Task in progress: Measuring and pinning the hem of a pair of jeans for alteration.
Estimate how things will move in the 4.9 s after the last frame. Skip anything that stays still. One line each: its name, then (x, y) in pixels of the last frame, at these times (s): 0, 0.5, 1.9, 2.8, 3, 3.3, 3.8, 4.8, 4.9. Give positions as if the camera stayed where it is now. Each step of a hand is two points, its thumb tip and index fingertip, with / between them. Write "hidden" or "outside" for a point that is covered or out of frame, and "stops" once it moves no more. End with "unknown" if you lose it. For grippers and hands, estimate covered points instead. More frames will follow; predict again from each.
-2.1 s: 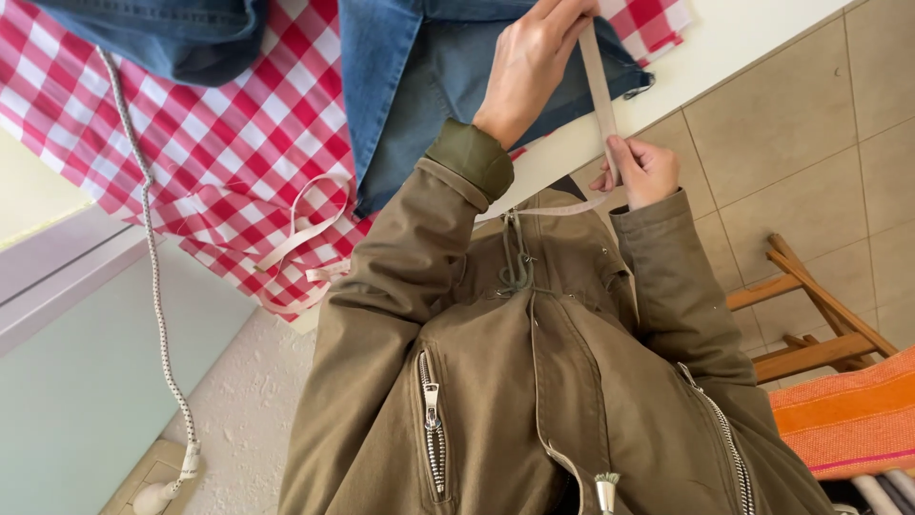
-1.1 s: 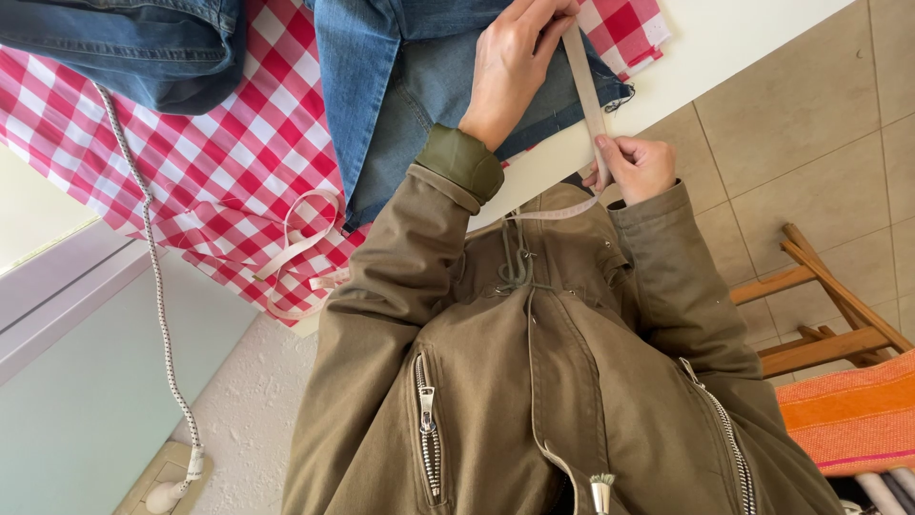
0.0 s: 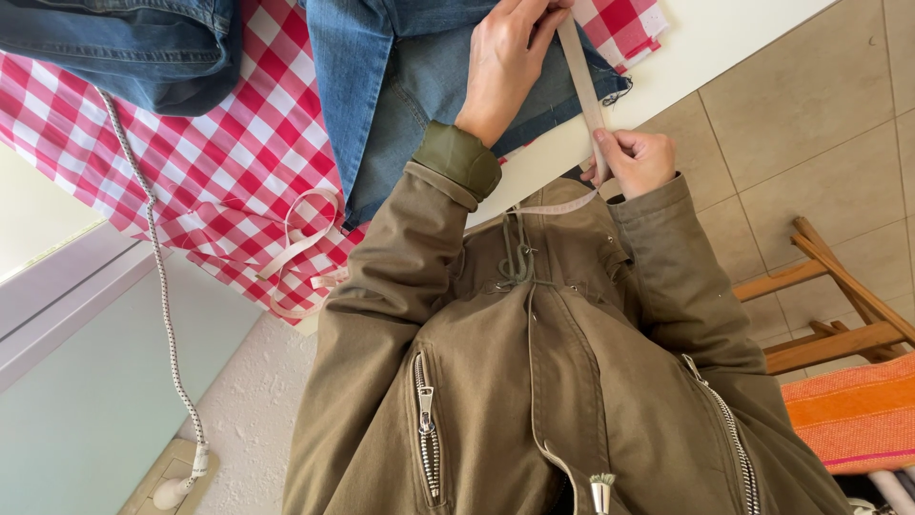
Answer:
pale pink measuring tape: (589, 100) (588, 100) (588, 102) (595, 164) (576, 227) (500, 236) (517, 145) (368, 241) (361, 241)
left hand: (565, 10)/outside (562, 10)/outside (564, 15)/(564, 3) (567, 142)/(569, 128) (559, 235)/(562, 222) (442, 231)/(436, 218) (298, 221)/(292, 221) (303, 269)/(305, 248) (301, 269)/(304, 248)
right hand: (599, 130)/(591, 158) (598, 130)/(591, 159) (597, 132)/(589, 159) (609, 178)/(605, 181) (576, 239)/(574, 200) (510, 248)/(507, 241) (521, 153)/(525, 159) (368, 245)/(371, 252) (361, 246)/(362, 254)

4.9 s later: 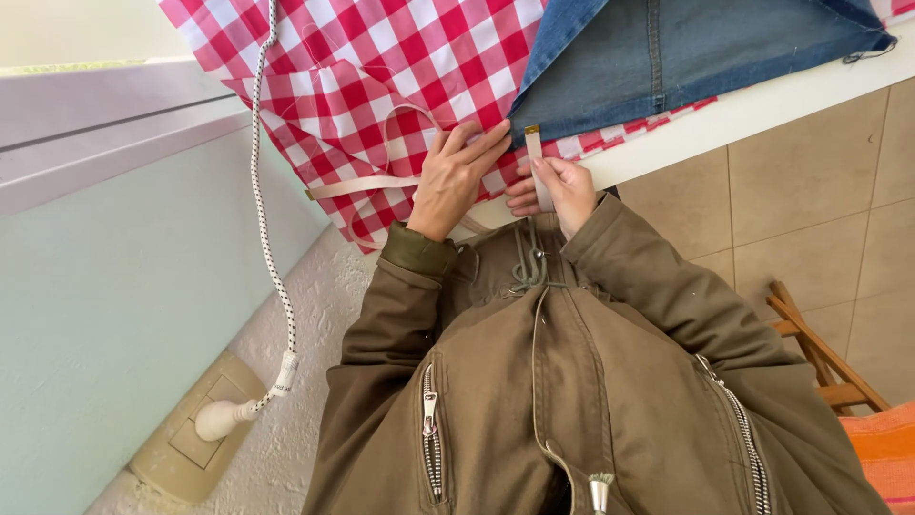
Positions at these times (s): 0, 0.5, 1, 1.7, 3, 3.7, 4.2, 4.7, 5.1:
pale pink measuring tape: (536, 157) (525, 163) (523, 165) (521, 163) (589, 149) (591, 145) (592, 147) (651, 176) (623, 112)
left hand: (481, 162)/(503, 135) (476, 160)/(505, 132) (468, 158)/(502, 129) (466, 157)/(498, 126) (554, 166)/(576, 128) (541, 148)/(563, 120) (534, 153)/(563, 121) (552, 178)/(556, 152) (573, 156)/(588, 144)
right hand: (540, 160)/(524, 175) (526, 159)/(508, 174) (525, 171)/(511, 190) (525, 172)/(512, 191) (592, 156)/(572, 170) (594, 153)/(576, 172) (596, 155)/(576, 173) (650, 149)/(656, 140) (607, 114)/(608, 101)

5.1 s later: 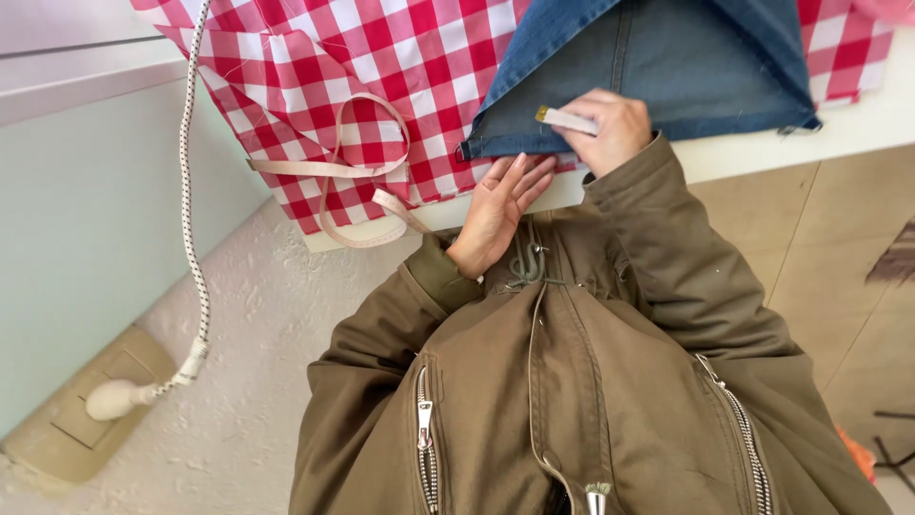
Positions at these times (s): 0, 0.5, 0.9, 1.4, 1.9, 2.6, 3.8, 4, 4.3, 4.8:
pale pink measuring tape: (570, 122) (582, 100) (704, 121) (625, 126) (618, 132) (631, 135) (627, 137) (618, 127) (587, 114) (583, 122)
blue jeans: (626, 60) (672, 50) (659, 59) (650, 64) (644, 60) (646, 57) stops
left hand: (518, 157)/(534, 148) (550, 144)/(561, 146) (542, 197)/(543, 197) (563, 140)/(569, 129) (561, 136)/(561, 129) (491, 169)/(488, 151) (554, 144)/(564, 126) (553, 144)/(564, 128) (559, 140)/(558, 124) (478, 169)/(456, 143)
right hand: (556, 121)/(558, 108) (578, 98)/(581, 91) (687, 114)/(689, 113) (606, 127)/(608, 120) (598, 135)/(599, 126) (611, 134)/(610, 132) (609, 140)/(608, 137) (599, 129)/(600, 124) (577, 112)/(577, 109) (577, 115)/(572, 109)

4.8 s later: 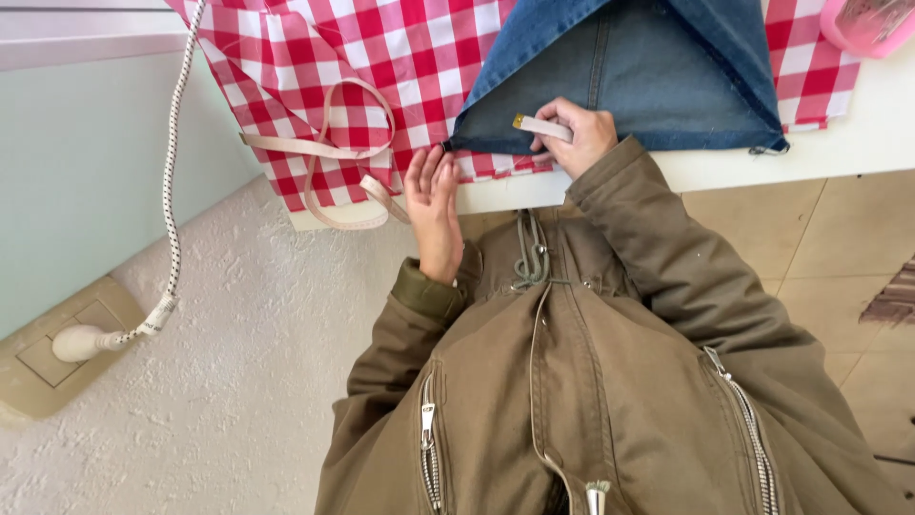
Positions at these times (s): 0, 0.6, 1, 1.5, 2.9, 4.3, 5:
pale pink measuring tape: (545, 129) (546, 121) (548, 121) (550, 126) (531, 143) (558, 106) (601, 141)
blue jeans: (600, 66) (601, 62) (604, 62) (655, 40) outside (626, 33) (603, 48)
left hand: (443, 167)/(424, 143) (518, 136)/(509, 127) (516, 137)/(505, 128) (526, 140)/(518, 117) (518, 151)/(510, 136) (498, 124)/(500, 117) (502, 154)/(507, 125)
right hand: (539, 122)/(535, 116) (536, 122)/(535, 121) (534, 123)/(535, 115) (542, 135)/(536, 122) (523, 139)/(523, 133) (538, 103)/(543, 98) (603, 139)/(595, 141)

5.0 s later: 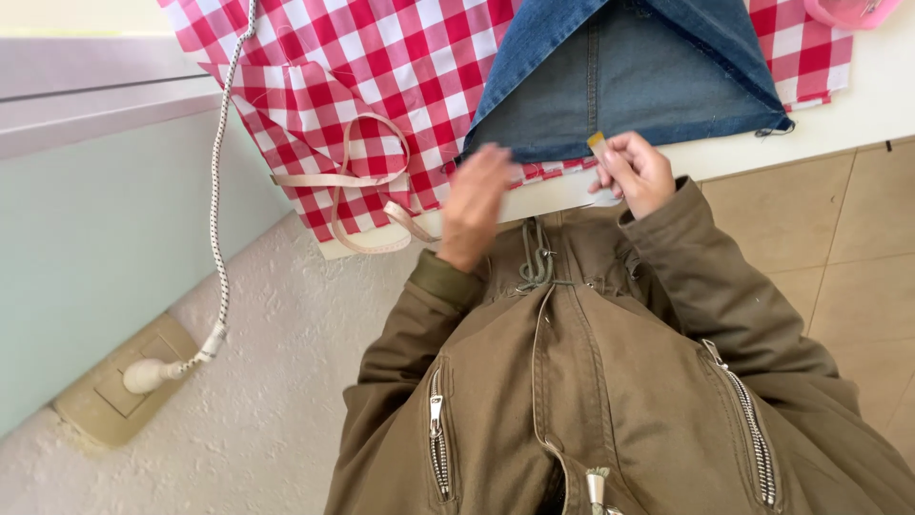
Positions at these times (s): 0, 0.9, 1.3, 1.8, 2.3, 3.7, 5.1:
pale pink measuring tape: (605, 157) (547, 176) (541, 179) (537, 178) (536, 173) (566, 171) (623, 163)
left hand: (507, 183)/(507, 157) (511, 192)/(530, 156) (508, 191)/(530, 163) (503, 180)/(518, 150) (494, 174)/(512, 142) (504, 170)/(523, 140) (590, 166)/(613, 144)
right hand: (607, 155)/(600, 158) (549, 167)/(541, 178) (545, 179)/(535, 183) (539, 186)/(541, 160) (540, 187)/(542, 158) (567, 185)/(576, 148) (626, 173)/(634, 152)

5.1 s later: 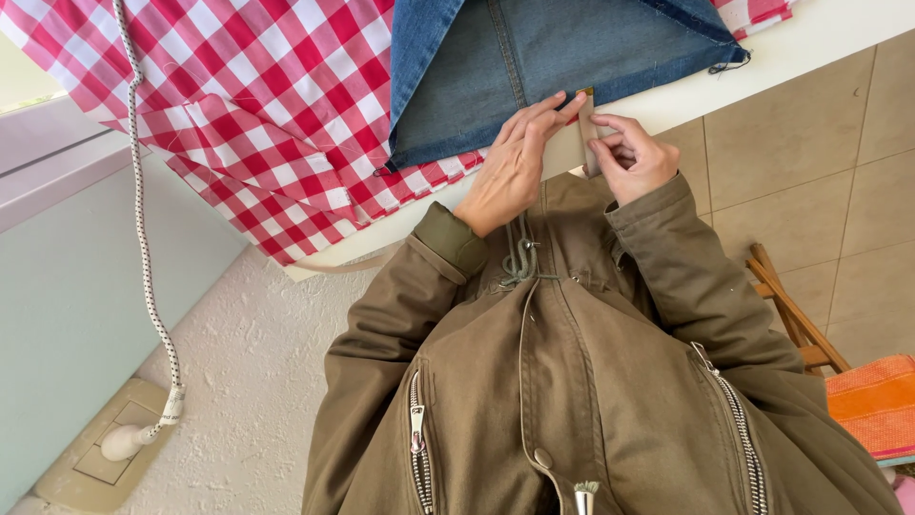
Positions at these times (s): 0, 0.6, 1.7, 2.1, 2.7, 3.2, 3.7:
pale pink measuring tape: (588, 130) (592, 129) (643, 114) (644, 111) (708, 100) (706, 86) (709, 82)
left hand: (546, 147)/(564, 120) (547, 142)/(563, 119) (594, 136)/(641, 85) (595, 132)/(635, 73) (640, 113)/(693, 64) (659, 71)/(713, 39) (650, 75)/(722, 43)
right hand: (593, 142)/(597, 116) (595, 140)/(598, 116) (649, 125)/(652, 91) (649, 123)/(653, 90) (715, 107)/(725, 78) (709, 99)/(719, 63) (712, 96)/(727, 58)

